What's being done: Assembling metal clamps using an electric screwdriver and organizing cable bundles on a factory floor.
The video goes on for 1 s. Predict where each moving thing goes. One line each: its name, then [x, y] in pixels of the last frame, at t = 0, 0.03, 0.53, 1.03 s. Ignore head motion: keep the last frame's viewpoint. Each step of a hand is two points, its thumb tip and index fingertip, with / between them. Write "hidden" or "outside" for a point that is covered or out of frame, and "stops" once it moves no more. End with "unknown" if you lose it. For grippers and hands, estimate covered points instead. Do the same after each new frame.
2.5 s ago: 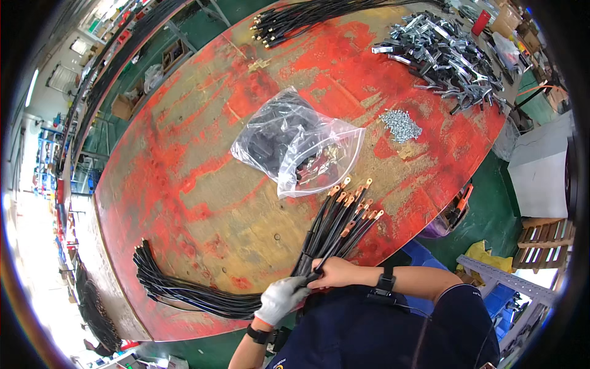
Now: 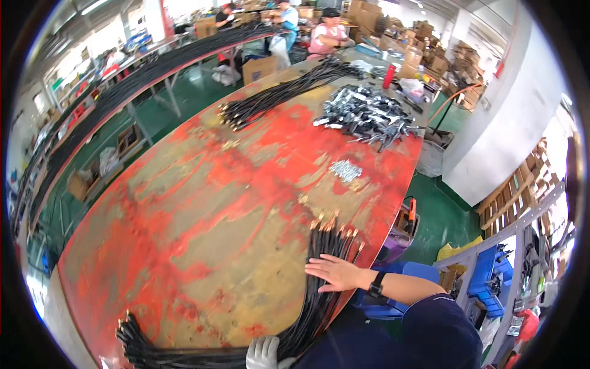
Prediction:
bundle of black cables with copper lugs: [308, 323] [310, 320] [308, 304] [314, 266]
left hand: [284, 358]/[266, 339] [294, 356]/[277, 336] [308, 336]/[285, 325] [307, 297]/[294, 284]
right hand: [320, 291]/[308, 272] [322, 288]/[310, 267] [319, 286]/[304, 271] [327, 243]/[313, 229]

